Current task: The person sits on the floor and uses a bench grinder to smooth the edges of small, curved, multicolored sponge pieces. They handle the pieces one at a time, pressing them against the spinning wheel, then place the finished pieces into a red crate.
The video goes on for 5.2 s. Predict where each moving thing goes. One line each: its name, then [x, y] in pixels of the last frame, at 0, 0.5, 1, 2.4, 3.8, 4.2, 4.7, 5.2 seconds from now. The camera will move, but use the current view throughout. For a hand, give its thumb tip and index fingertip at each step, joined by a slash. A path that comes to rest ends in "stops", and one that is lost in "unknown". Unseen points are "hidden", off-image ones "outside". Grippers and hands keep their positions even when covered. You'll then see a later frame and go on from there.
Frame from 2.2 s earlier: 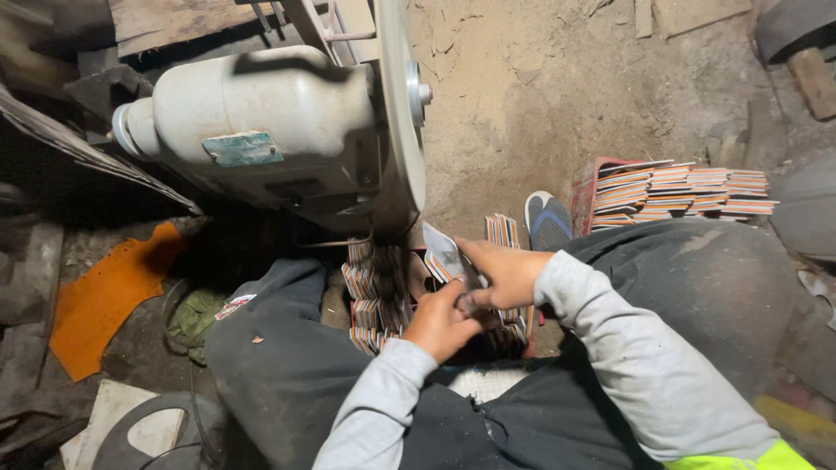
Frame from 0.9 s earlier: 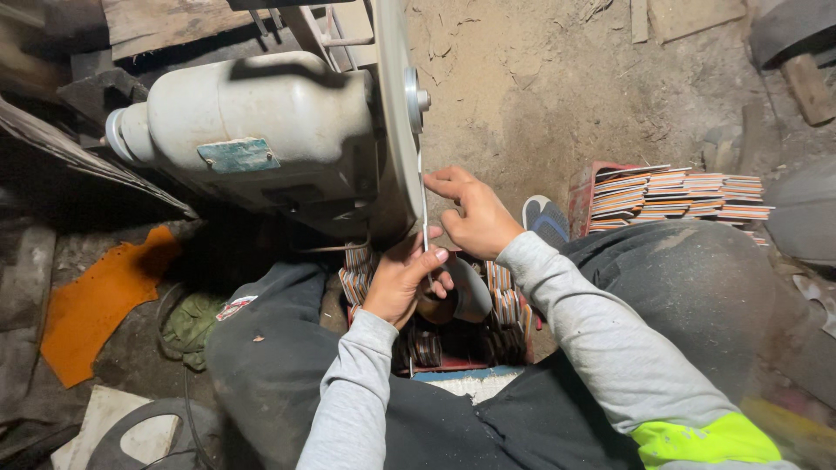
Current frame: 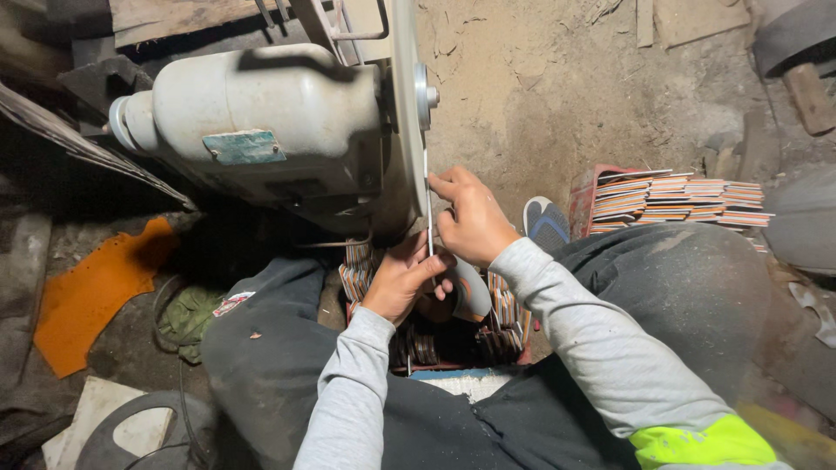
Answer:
white curved sponge piece: [428, 209] [425, 240] [427, 211] [447, 233] [435, 244] [444, 220] [429, 208] [437, 242]
left hand: [444, 261]/[450, 234] [443, 287]/[422, 271] [443, 264]/[448, 237] [453, 276]/[418, 250] [428, 305]/[421, 264] [446, 286]/[442, 254] [436, 275]/[437, 236] [443, 310]/[443, 267]
right hand: [447, 211]/[429, 180] [468, 242]/[448, 228] [445, 212]/[426, 178] [465, 241]/[476, 231] [468, 264]/[444, 246] [463, 233]/[446, 214] [438, 227]/[423, 182] [456, 261]/[433, 224]

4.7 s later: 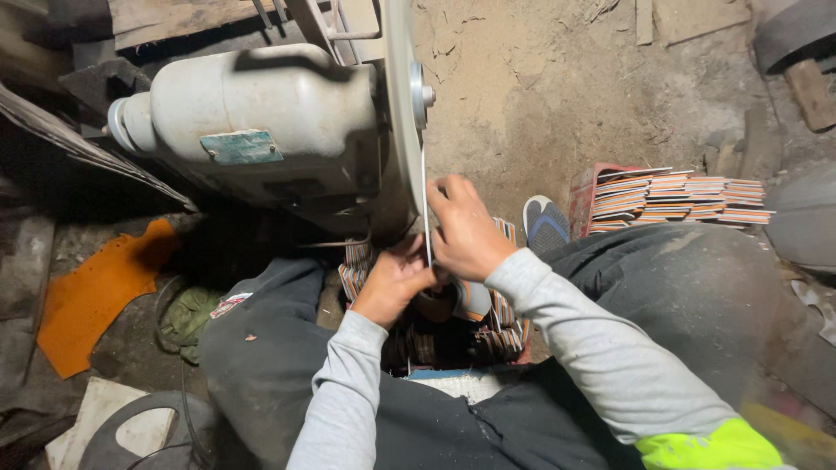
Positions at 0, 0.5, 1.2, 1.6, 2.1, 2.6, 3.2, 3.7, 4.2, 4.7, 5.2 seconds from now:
white curved sponge piece: [426, 209] [434, 242] [444, 250] [453, 275] [466, 286] stops
orange curved sponge piece with dark back: hidden hidden hidden hidden hidden hidden [453, 236] [421, 197] [423, 207] [430, 211] [440, 234]
stack of multicolored curved sponge pieces: [470, 299] [470, 299] [470, 299] [432, 271] [432, 282] [430, 275] [459, 297] stops
left hand: [436, 275]/[438, 236] [443, 310]/[443, 267] [454, 320]/[446, 277] [436, 296]/[421, 270] [414, 277]/[399, 255] [415, 273]/[399, 252] [451, 299]/[460, 280] [440, 245]/[444, 238] [441, 267]/[439, 246] [451, 268]/[450, 249] [440, 284]/[422, 249]
right hand: [438, 227]/[423, 182] [456, 261]/[433, 224] [460, 250]/[463, 228] [474, 271]/[467, 253] [431, 312]/[425, 294] [435, 313]/[432, 277] [471, 212]/[462, 194] [438, 201]/[427, 166] [448, 213]/[430, 182] [449, 216]/[433, 181] [464, 239]/[442, 219]

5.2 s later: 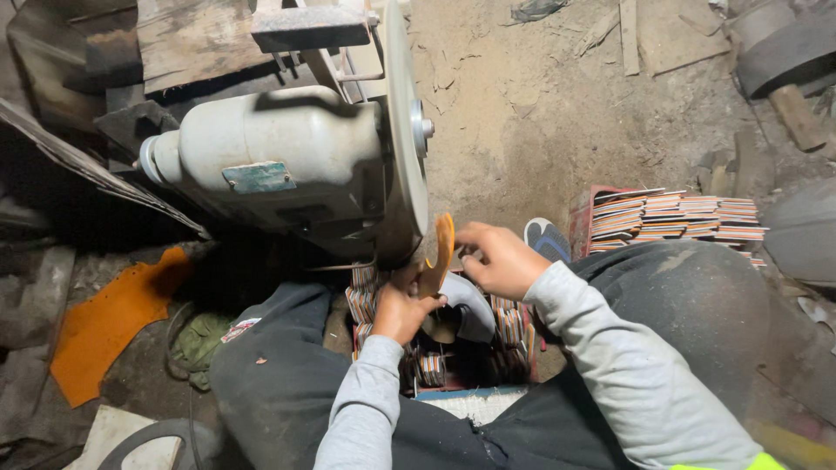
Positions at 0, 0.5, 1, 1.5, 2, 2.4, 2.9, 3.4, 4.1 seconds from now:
orange curved sponge piece with dark back: [441, 255] [428, 219] [427, 229] [433, 223] [428, 225] [443, 253] [430, 215] [425, 243] [455, 264]
left hand: [442, 303]/[424, 269] [444, 268]/[445, 255] [445, 283]/[446, 266] [444, 270]/[445, 252] [441, 272]/[440, 271] [452, 310]/[427, 274] [445, 258]/[446, 248] [440, 295]/[441, 284] [470, 331]/[429, 260]
right hand: [464, 260]/[443, 241] [447, 223]/[425, 187] [447, 238]/[427, 209] [450, 228]/[431, 196] [444, 233]/[429, 202] [464, 268]/[447, 259] [452, 222]/[433, 185] [448, 258]/[428, 220] [481, 256]/[476, 235]

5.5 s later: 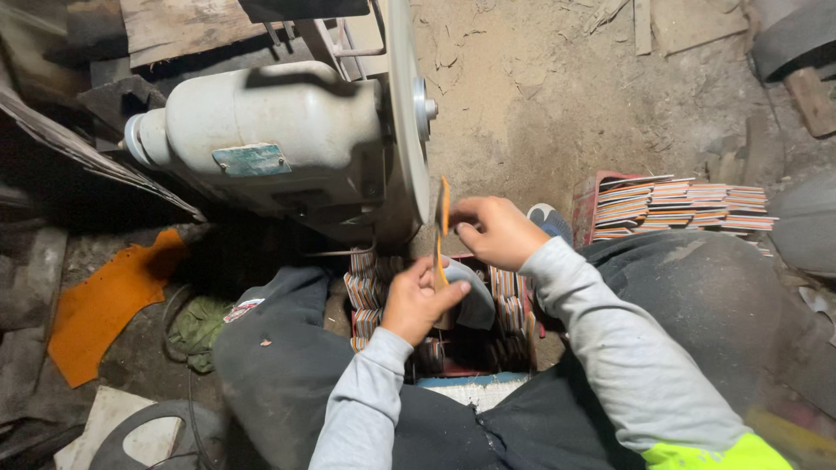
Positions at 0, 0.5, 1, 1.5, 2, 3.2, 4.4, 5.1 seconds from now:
orange curved sponge piece with dark back: [441, 232] [429, 209] [441, 247] [431, 229] [438, 250] [429, 203] [449, 212] [428, 218]
left hand: [468, 283]/[455, 257] [452, 256]/[452, 249] [464, 304]/[440, 269] [456, 290]/[451, 265] [464, 305]/[442, 261] [449, 252]/[446, 239] [463, 263]/[463, 245] [445, 278]/[447, 253]
right hand: [462, 227]/[443, 216] [451, 212]/[430, 192] [470, 243]/[451, 232] [452, 235]/[432, 214] [459, 258]/[441, 234] [450, 215]/[425, 176] [460, 232]/[456, 206] [460, 243]/[433, 205]

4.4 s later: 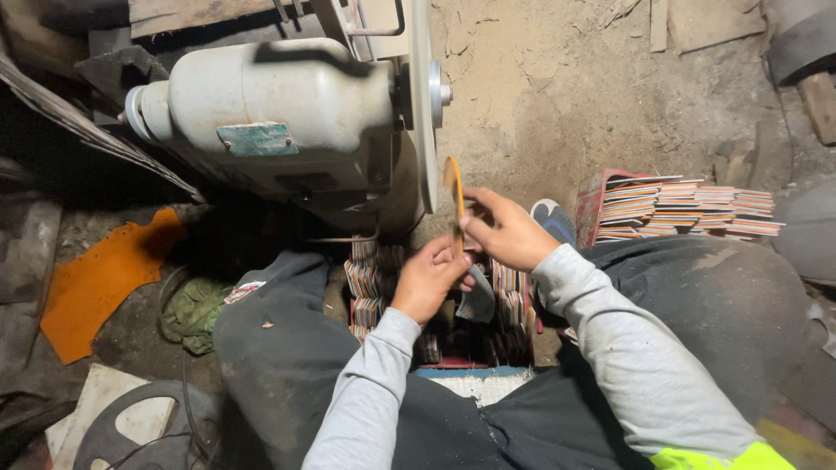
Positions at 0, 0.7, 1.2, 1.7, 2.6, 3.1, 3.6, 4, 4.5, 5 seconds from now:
orange curved sponge piece with dark back: [456, 206] [436, 210] [452, 218] [440, 213] [446, 204] [444, 188] [440, 252] [461, 266] [450, 263] [476, 289]
stack of multicolored curved sponge pieces: [465, 302] [465, 302] [465, 302] [465, 302] [465, 302] [465, 302] [465, 302] [440, 273] [434, 263] [443, 280]
left hand: [468, 258]/[468, 240] [449, 273]/[452, 247] [451, 282]/[447, 248] [448, 279]/[446, 247] [455, 258]/[460, 244] [448, 233]/[454, 230] [438, 292]/[431, 271] [426, 257]/[408, 236] [424, 261]/[407, 247] [413, 257]/[400, 236]
right hand: [466, 227]/[463, 201] [467, 238]/[442, 198] [474, 234]/[453, 197] [464, 238]/[441, 192] [464, 226]/[447, 167] [457, 215]/[442, 153] [475, 251]/[461, 221] [482, 267]/[470, 245] [458, 273]/[459, 271] [431, 309]/[428, 298]

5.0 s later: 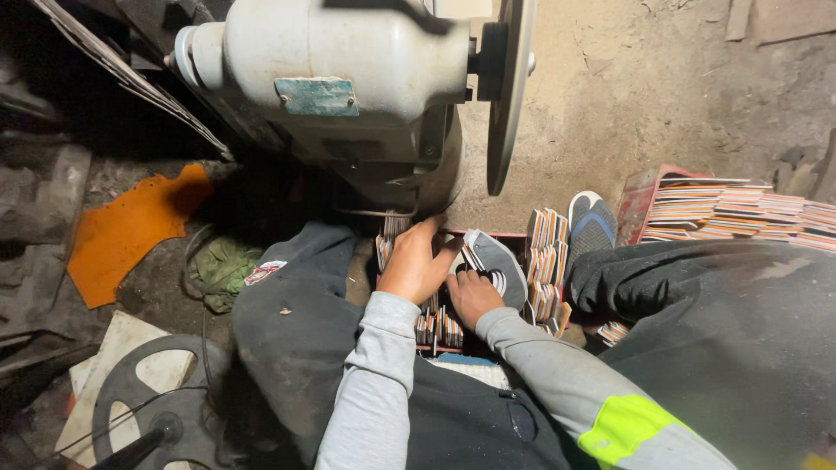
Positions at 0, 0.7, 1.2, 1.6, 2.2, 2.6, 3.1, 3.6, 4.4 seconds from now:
white curved sponge piece with brown patches: hidden [479, 267] [521, 242] [522, 224] [496, 177] [492, 222] [491, 189] [496, 189] [502, 213]
stack of multicolored curved sponge pieces: [481, 269] [487, 247] [518, 291] stops
left hand: [456, 241]/[442, 218] [462, 249]/[446, 224] [511, 293]/[517, 276] [511, 277]/[513, 258] [512, 229]/[511, 219] [496, 279]/[483, 233] [501, 257]/[502, 231] [499, 255]/[497, 228] [498, 276]/[480, 234]
right hand: [458, 295]/[456, 284] [506, 274]/[500, 253] [558, 219]/[555, 206] [549, 192]/[543, 183] [516, 182]/[504, 138] [528, 222]/[511, 199] [514, 197]/[504, 154] [516, 208]/[505, 158] [537, 221]/[514, 198]

